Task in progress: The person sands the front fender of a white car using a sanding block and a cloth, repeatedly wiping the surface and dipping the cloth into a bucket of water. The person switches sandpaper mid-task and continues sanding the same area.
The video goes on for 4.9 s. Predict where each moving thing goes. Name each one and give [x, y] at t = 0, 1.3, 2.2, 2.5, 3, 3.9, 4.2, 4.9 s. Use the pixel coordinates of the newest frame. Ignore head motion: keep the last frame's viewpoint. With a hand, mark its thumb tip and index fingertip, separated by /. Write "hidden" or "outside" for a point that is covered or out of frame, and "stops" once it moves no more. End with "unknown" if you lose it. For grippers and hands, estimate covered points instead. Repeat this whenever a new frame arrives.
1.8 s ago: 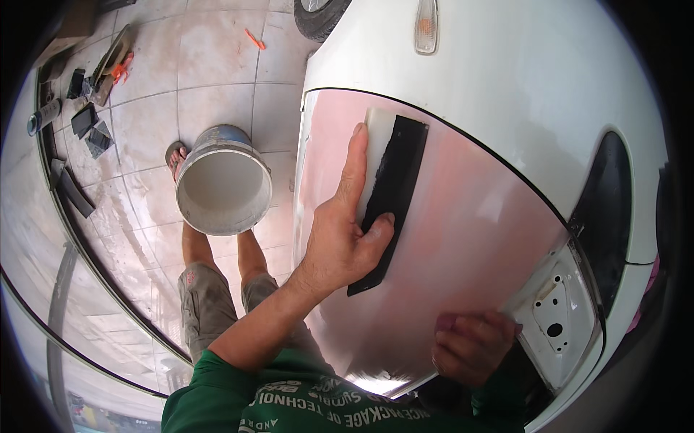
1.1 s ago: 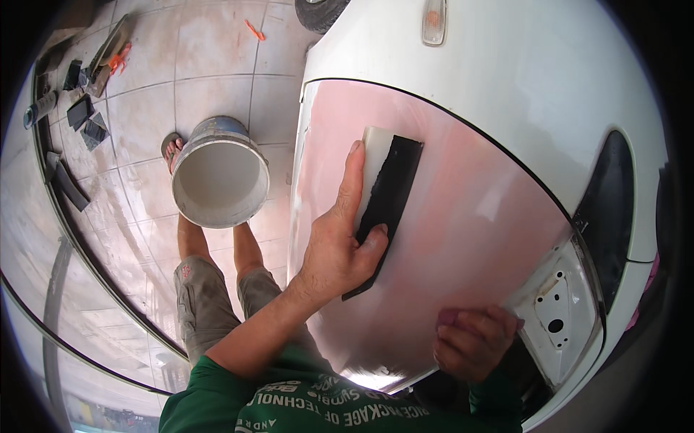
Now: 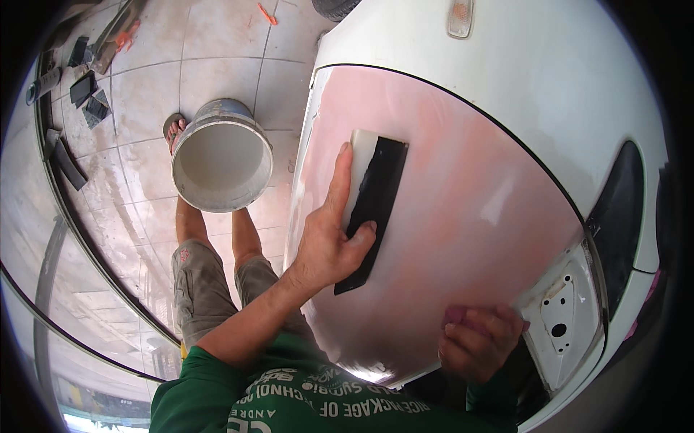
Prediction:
white sanding block wrapped in black sandpaper: [370, 208] [217, 196] [159, 215] [152, 214] [156, 220] [212, 207] [364, 188] [413, 189]
pink cloth: [468, 319] [342, 284] [225, 224] [421, 262] [300, 160] [244, 275] [510, 305] [489, 296]
left hand: [362, 222]/[338, 143] [214, 199]/[194, 154] [154, 217]/[135, 183] [149, 218]/[130, 182] [153, 225]/[134, 190] [214, 215]/[187, 167] [363, 190]/[340, 97] [402, 195]/[392, 102]
right hand: [445, 342]/[446, 344] [309, 287]/[339, 265] [227, 235]/[219, 221] [409, 267]/[421, 243] [295, 166]/[294, 152] [230, 280]/[227, 260] [475, 318]/[481, 313] [452, 326]/[454, 315]

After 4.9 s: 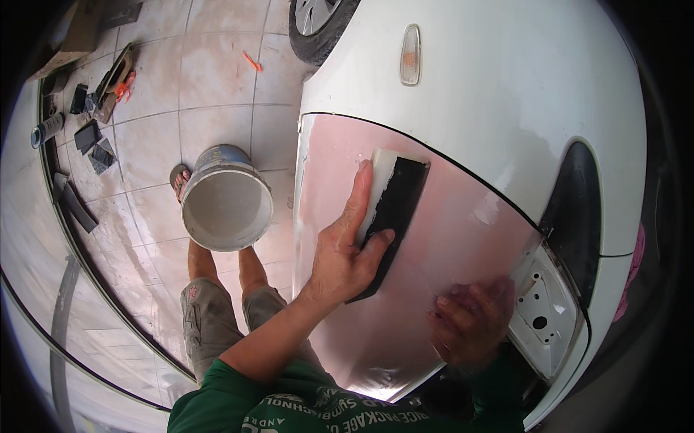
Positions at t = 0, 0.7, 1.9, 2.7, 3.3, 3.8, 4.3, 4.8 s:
white sanding block wrapped in black sandpaper: [386, 221] [389, 209] [384, 198] [374, 198] [342, 187] [305, 169] [333, 181] [333, 176]
pink cloth: [468, 300] [479, 304] [475, 309] [473, 314] [480, 317] stops
left hand: [380, 226]/[360, 156] [388, 226]/[357, 150] [382, 229]/[357, 157] [368, 218]/[336, 151] [343, 194]/[313, 137] [312, 173]/[286, 132] [332, 186]/[303, 131] [335, 184]/[304, 134]
right hand: [439, 329]/[439, 320] [436, 327]/[437, 328] [433, 330]/[434, 325] [434, 334]/[430, 337] [441, 340]/[438, 344] [432, 346]/[432, 336] [433, 343]/[432, 330] [431, 347]/[430, 330]

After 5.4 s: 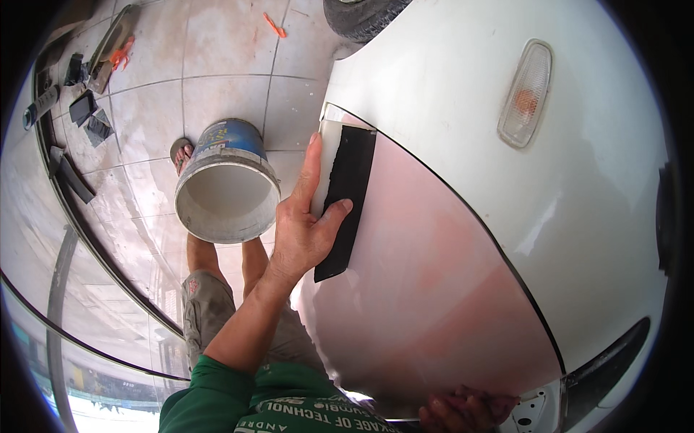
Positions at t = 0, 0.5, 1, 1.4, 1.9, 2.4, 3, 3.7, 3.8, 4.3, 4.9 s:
white sanding block wrapped in black sandpaper: [342, 198] [345, 204] [342, 199] [328, 186] [328, 180] [359, 218] [341, 196] [408, 249] [385, 230] [370, 212] [322, 176]
left hand: [338, 199]/[314, 132] [345, 213]/[316, 140] [340, 204]/[315, 134] [328, 189]/[300, 127] [328, 185]/[301, 123] [356, 227]/[330, 152] [339, 198]/[310, 131] [387, 280]/[382, 209] [373, 256]/[359, 183] [359, 235]/[344, 159] [321, 176]/[297, 116]

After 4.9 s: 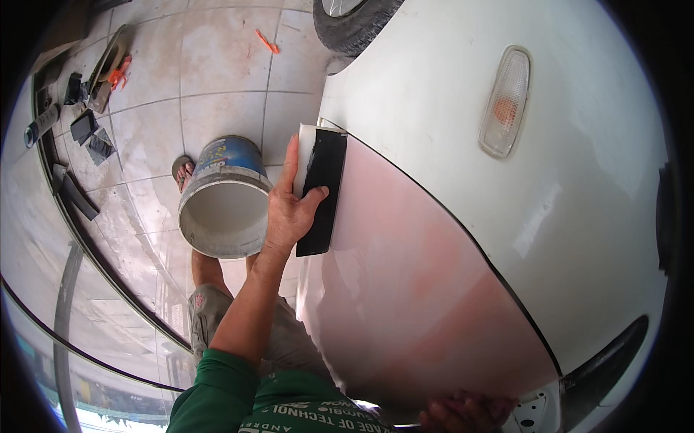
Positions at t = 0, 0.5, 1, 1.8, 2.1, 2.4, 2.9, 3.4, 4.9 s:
white sanding block wrapped in black sandpaper: [320, 189] [388, 247] [322, 188] [404, 269] [369, 232] [318, 183] [361, 236] [379, 270] [172, 259]
pink cloth: [477, 404] [477, 404] [480, 404] [475, 405] [474, 404] [474, 404] [475, 406] [479, 404] [235, 214]
left hand: [319, 189]/[294, 132] [377, 277]/[362, 210] [323, 190]/[294, 135] [393, 303]/[373, 234] [358, 251]/[336, 179] [318, 183]/[294, 131] [357, 251]/[330, 178] [371, 289]/[351, 201] [160, 257]/[169, 219]
right hand: [422, 425]/[426, 413] [422, 424]/[424, 413] [427, 421]/[426, 411] [426, 417]/[434, 406] [427, 424]/[429, 410] [429, 422]/[431, 410] [427, 419]/[429, 410] [435, 418]/[436, 414] [221, 217]/[226, 209]

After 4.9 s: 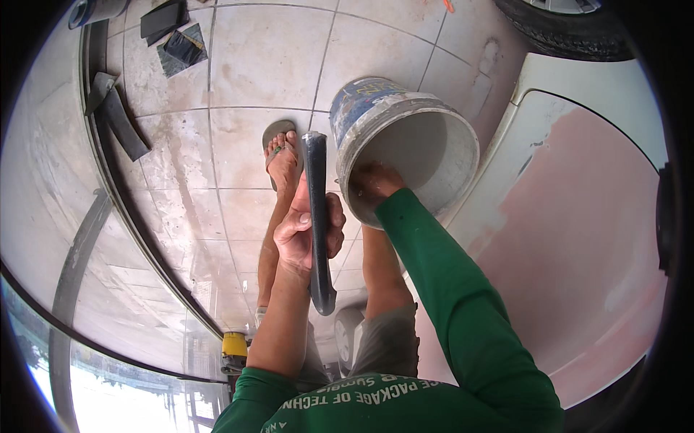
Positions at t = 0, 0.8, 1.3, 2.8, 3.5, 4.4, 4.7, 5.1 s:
white sanding block wrapped in black sandpaper: [318, 222] [340, 229] [370, 214] [370, 235] [369, 238] [386, 227] [409, 220] [400, 222]
pink cloth: [369, 179] [661, 216] [447, 199] [412, 195] [398, 195] [415, 224] [439, 252] [434, 255]
left hand: [303, 215]/[316, 158] [333, 229]/[340, 159] [377, 215]/[352, 157] [383, 224]/[362, 179] [375, 232]/[358, 182] [351, 199]/[345, 193] [353, 213]/[346, 187] [364, 228]/[360, 222]
right hand: [352, 179]/[353, 172] [639, 220]/[642, 205] [442, 210]/[439, 201] [402, 181]/[397, 166] [381, 196]/[378, 176] [410, 249]/[403, 239] [421, 234]/[422, 214] [429, 225]/[414, 222]

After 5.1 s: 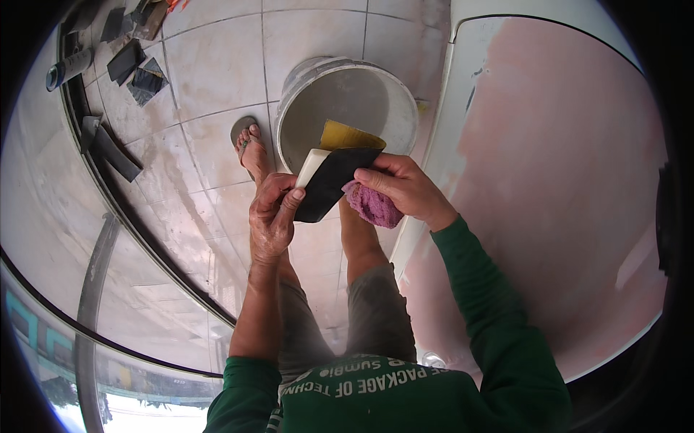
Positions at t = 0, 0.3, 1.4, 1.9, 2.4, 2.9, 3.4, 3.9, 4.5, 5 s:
white sanding block wrapped in black sandpaper: [334, 176] [321, 180] [311, 188] [256, 172] [346, 188] [511, 84] [529, 77] [526, 77] [499, 122] [513, 174]
pink cloth: [374, 204] [368, 204] [354, 200] [367, 122] [423, 239] hidden hidden hidden [605, 265] hidden
left hand: [302, 188]/[300, 184] [287, 187]/[290, 182] [323, 191]/[294, 146] [258, 158]/[245, 154] [356, 173]/[320, 123] [517, 64]/[479, 6] [527, 68]/[493, 5] [531, 65]/[481, 8] [488, 47]/[468, 46] [496, 114]/[467, 95]
right hand: [357, 173]/[349, 174] [350, 174]/[341, 177] [328, 183]/[334, 181] [323, 139]/[337, 126] [385, 276]/[398, 248] unknown

